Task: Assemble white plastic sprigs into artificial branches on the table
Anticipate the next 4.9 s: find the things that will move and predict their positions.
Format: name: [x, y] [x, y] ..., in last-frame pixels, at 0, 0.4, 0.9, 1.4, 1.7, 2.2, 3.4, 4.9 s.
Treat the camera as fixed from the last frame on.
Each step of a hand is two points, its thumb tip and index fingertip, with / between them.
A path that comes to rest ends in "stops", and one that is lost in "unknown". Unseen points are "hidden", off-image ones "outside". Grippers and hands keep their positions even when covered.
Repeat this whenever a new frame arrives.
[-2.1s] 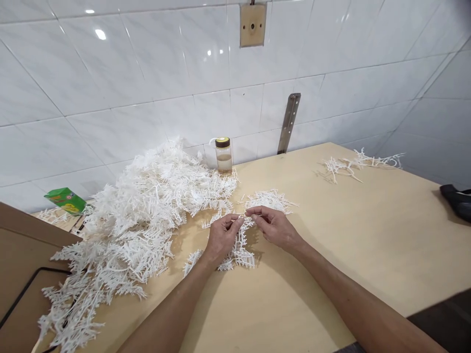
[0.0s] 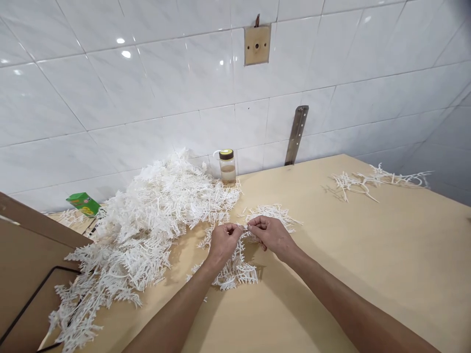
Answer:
white plastic fern branch: [235, 260] [233, 261] [235, 265] [234, 266] [234, 266] [235, 269] [235, 268] [236, 272]
left hand: [244, 227]/[240, 239] [242, 225]/[238, 238] [243, 226]/[241, 238] [245, 227]/[237, 243] [247, 230]/[240, 241] [245, 228]/[239, 240] [246, 233]/[237, 242] [248, 236]/[241, 246]
right hand: [249, 229]/[250, 228] [247, 229]/[249, 233] [250, 231]/[251, 237] [251, 230]/[249, 232] [252, 231]/[252, 234] [250, 231]/[250, 234] [258, 225]/[257, 225] [259, 225]/[257, 227]

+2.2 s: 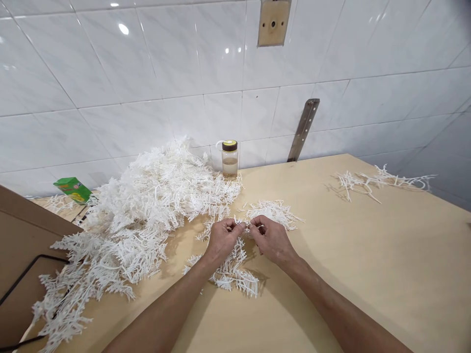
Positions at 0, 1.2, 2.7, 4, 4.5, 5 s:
left hand: [246, 223]/[239, 235] [247, 227]/[237, 237] [249, 231]/[241, 241] [251, 235]/[241, 243] [251, 235]/[246, 243] [251, 232]/[247, 241]
right hand: [251, 226]/[250, 229] [260, 220]/[258, 221] [261, 220]/[258, 222] [262, 225]/[258, 228] [253, 231]/[246, 231] [252, 228]/[249, 232]

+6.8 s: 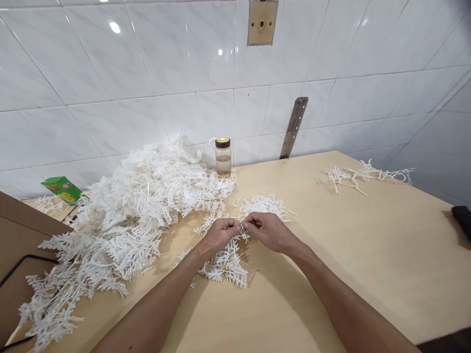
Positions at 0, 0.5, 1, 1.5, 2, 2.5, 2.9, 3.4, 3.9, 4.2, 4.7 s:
left hand: [247, 227]/[237, 236] [245, 229]/[237, 236] [246, 225]/[238, 234] [245, 224]/[237, 234] [240, 218]/[235, 226] [240, 218]/[235, 225] [245, 224]/[241, 225] [246, 226]/[240, 232] [244, 223]/[240, 227] [245, 224]/[241, 227] [244, 222]/[239, 230]
right hand: [247, 225]/[245, 230] [246, 227]/[246, 232] [250, 218]/[247, 219] [246, 225]/[244, 231] [263, 209]/[260, 210] [246, 221]/[243, 224] [248, 221]/[246, 224] [247, 221]/[247, 225] [255, 215]/[251, 213] [246, 222]/[245, 227] [247, 222]/[246, 228]

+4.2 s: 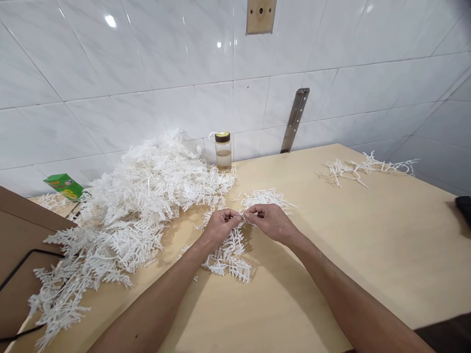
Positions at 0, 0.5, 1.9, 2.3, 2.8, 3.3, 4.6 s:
left hand: [245, 217]/[242, 220] [244, 215]/[239, 223] [243, 216]/[239, 223] [241, 211]/[240, 215] [238, 209]/[239, 211] [247, 219]/[245, 215] [243, 223]/[242, 221]
right hand: [247, 215]/[246, 220] [248, 215]/[247, 221] [249, 213]/[247, 217] [266, 200]/[263, 202] [247, 215]/[249, 222] [248, 212]/[250, 216] [246, 218]/[247, 222]

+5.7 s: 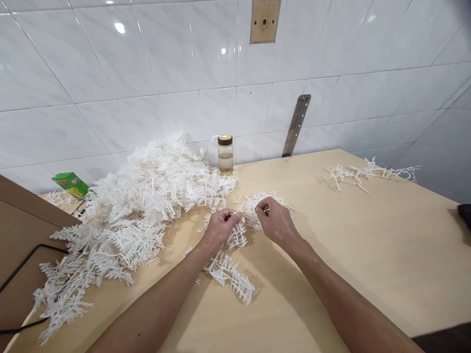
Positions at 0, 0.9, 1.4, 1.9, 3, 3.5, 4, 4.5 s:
right hand: [259, 209]/[258, 211] [242, 217]/[245, 225] [241, 219]/[248, 227] [245, 225]/[247, 229] [245, 219]/[245, 223] [260, 208]/[260, 211] [242, 217]/[241, 218] [247, 218]/[246, 226]

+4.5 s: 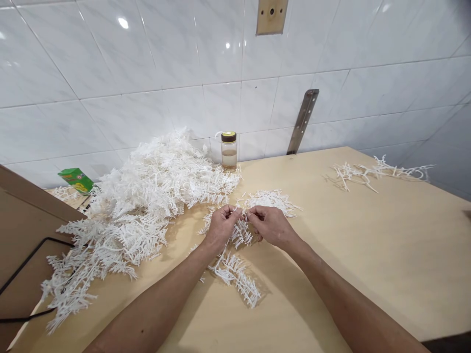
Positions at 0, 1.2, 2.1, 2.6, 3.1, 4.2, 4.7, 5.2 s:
left hand: [244, 210]/[240, 216] [240, 205]/[236, 214] [248, 211]/[240, 220] [250, 214]/[240, 222] [251, 219]/[244, 223] [250, 222]/[239, 227] [253, 223]/[245, 226] [251, 214]/[242, 220]
right hand: [250, 216]/[249, 224] [244, 221]/[247, 222] [252, 210]/[250, 213] [247, 217]/[248, 220] [249, 216]/[252, 221] [250, 217]/[249, 222] [259, 211]/[256, 215] [248, 215]/[246, 219]

